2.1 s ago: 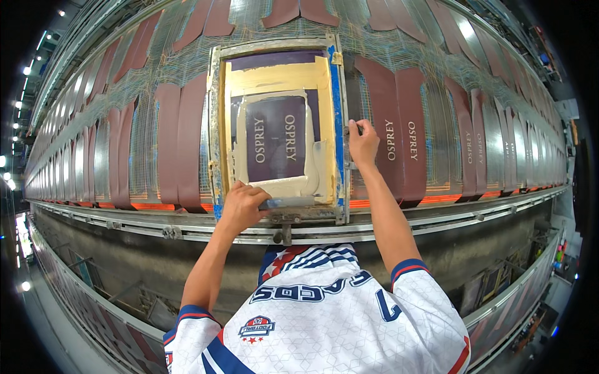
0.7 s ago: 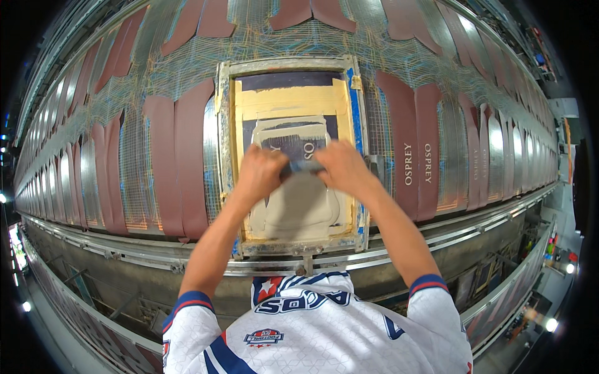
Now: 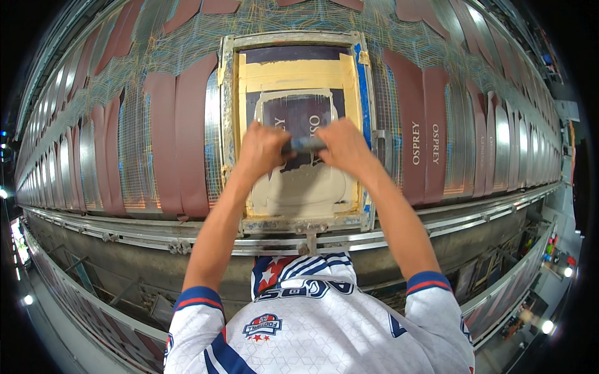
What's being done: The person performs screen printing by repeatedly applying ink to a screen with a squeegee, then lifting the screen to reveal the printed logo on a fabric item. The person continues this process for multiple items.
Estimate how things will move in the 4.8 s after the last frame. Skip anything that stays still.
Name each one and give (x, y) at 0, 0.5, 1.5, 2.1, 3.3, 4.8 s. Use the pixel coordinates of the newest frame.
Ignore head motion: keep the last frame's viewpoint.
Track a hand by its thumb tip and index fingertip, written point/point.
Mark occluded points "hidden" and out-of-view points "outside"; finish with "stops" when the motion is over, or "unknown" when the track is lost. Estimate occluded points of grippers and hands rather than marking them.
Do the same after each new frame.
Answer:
screen printing frame: (297, 129) (297, 132) (200, 135) (199, 139) (199, 139) (124, 152)
grey-handled squeegee: (303, 145) (309, 192) (190, 209) (186, 102) (186, 112) (121, 216)
left hand: (290, 155)/(283, 146) (286, 202)/(292, 190) (183, 216)/(178, 208) (176, 117)/(173, 105) (178, 127)/(173, 115) (116, 222)/(113, 214)
right hand: (322, 155)/(323, 144) (380, 123)/(383, 128) (260, 120)/(267, 124) (196, 111)/(205, 98) (200, 120)/(202, 110) (147, 141)/(155, 142)

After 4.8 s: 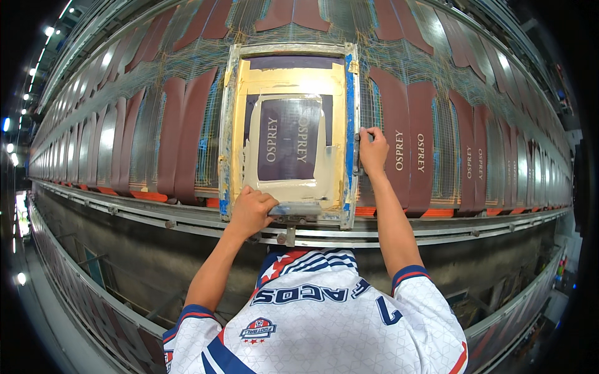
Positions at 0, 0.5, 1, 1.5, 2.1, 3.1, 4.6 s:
screen printing frame: (290, 133) (292, 133) (292, 133) (292, 133) (292, 133) (237, 130) (189, 132)
grey-handled squeegee: (290, 209) (295, 116) (290, 119) (291, 131) (293, 153) (230, 181) (190, 160)
left hand: (272, 216)/(276, 205) (278, 127)/(278, 115) (279, 128)/(278, 119) (277, 141)/(276, 131) (280, 161)/(278, 152) (218, 189)/(219, 178) (181, 167)/(181, 158)
right hand: (362, 129)/(365, 133) (329, 105)/(334, 103) (304, 131)/(307, 124) (307, 142)/(309, 131) (311, 160)/(309, 150) (308, 119)/(313, 123) (203, 166)/(201, 156)

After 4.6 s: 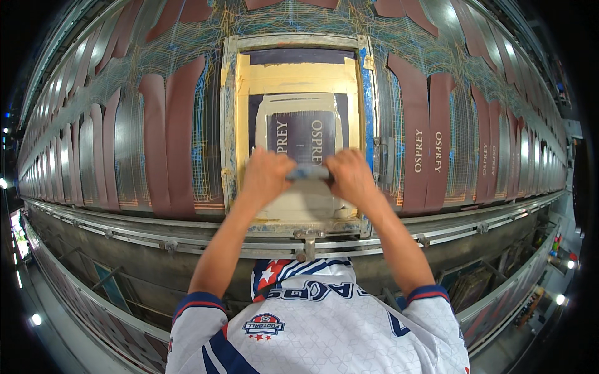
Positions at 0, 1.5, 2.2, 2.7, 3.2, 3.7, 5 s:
screen printing frame: (298, 133) (298, 135) (237, 133) (242, 137) stops
grey-handled squeegee: (308, 173) (308, 197) (237, 195) (239, 199) (238, 109) (228, 189) (238, 104)
left hand: (290, 182)/(292, 170) (287, 208)/(292, 192) (227, 206)/(226, 198) (227, 208)/(224, 197) (226, 125)/(224, 110) (223, 205)/(216, 197) (225, 117)/(225, 105)
right hand: (329, 179)/(330, 168) (385, 130)/(391, 131) (319, 126)/(322, 130) (318, 128)/(322, 128) (389, 204)/(393, 198) (406, 211)/(404, 212) (253, 115)/(257, 103)

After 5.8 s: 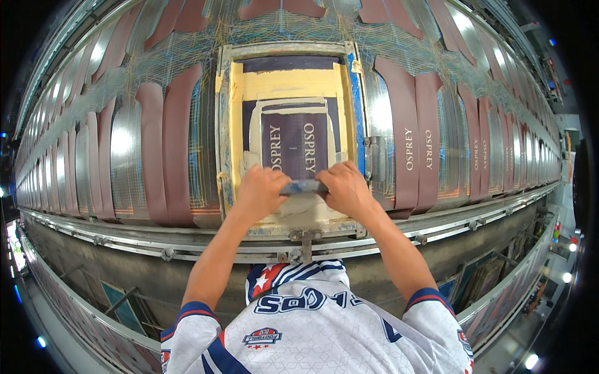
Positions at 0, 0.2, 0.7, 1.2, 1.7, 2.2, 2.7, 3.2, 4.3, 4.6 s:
screen printing frame: (292, 138) (292, 138) (292, 138) (291, 138) (236, 137) (177, 147) stops
grey-handled squeegee: (303, 187) (298, 120) (298, 138) (304, 198) (237, 195) (173, 222) (168, 137) (169, 130) (171, 121) (174, 202)
left hand: (286, 194)/(288, 181) (283, 130)/(282, 119) (283, 149)/(284, 135) (280, 208)/(287, 194) (220, 205)/(222, 190) (163, 226)/(160, 219) (159, 150)/(155, 142) (161, 141)/(159, 134) (163, 133)/(158, 128) (165, 201)/(162, 193)
right hand: (327, 188)/(321, 179) (316, 127)/(320, 121) (317, 143)/(319, 136) (377, 132)/(382, 133) (321, 129)/(324, 133) (236, 135)/(243, 139) (196, 119)/(207, 111) (181, 136)/(182, 129) (181, 128)/(184, 121) (184, 204)/(182, 192)

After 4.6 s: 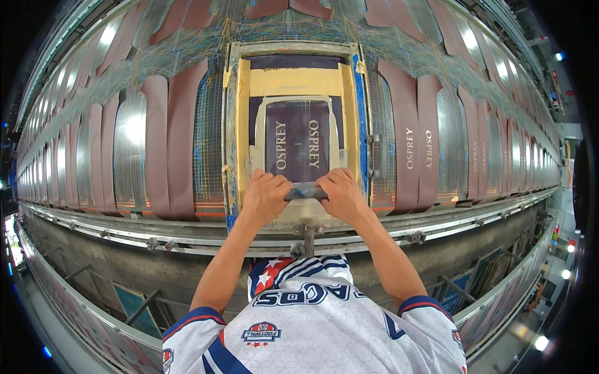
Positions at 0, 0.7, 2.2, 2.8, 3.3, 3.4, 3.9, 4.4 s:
screen printing frame: (297, 136) (284, 136) (181, 143) (181, 143) (181, 143) (181, 143) (175, 144) (179, 141)
grey-handled squeegee: (305, 192) (296, 197) (175, 114) (173, 168) (175, 113) (174, 128) (176, 192) (175, 199)
left hand: (287, 192)/(289, 182) (268, 206)/(271, 194) (165, 124)/(163, 116) (164, 172)/(162, 165) (167, 124)/(163, 117) (167, 139)/(162, 134) (166, 199)/(163, 190) (167, 203)/(163, 195)
right hand: (319, 194)/(319, 181) (373, 126)/(375, 133) (185, 122)/(189, 111) (187, 173)/(182, 161) (187, 120)/(189, 112) (189, 136)/(187, 128) (223, 136)/(236, 129) (244, 128)/(253, 136)

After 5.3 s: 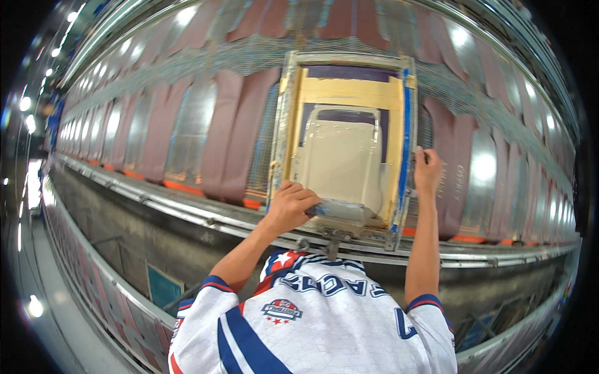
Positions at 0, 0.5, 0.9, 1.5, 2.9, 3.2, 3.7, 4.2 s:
screen printing frame: (343, 148) (331, 144) stops
grey-handled squeegee: (335, 210) (317, 204) (314, 209) (298, 207) (282, 216) (284, 215) (307, 206) (351, 192)
left hand: (312, 211)/(319, 200) (298, 208)/(305, 200) (297, 213)/(302, 205) (279, 212)/(288, 203) (275, 212)/(280, 203) (276, 211)/(283, 202) (285, 195)/(303, 191) (343, 176)/(355, 184)
right hand: (418, 148)/(420, 153) (395, 153)/(394, 159) (402, 153)/(394, 163) (440, 236)/(441, 229) (382, 283)/(383, 279) (379, 280)/(381, 276) (358, 256)/(364, 247) (353, 259)/(355, 261)

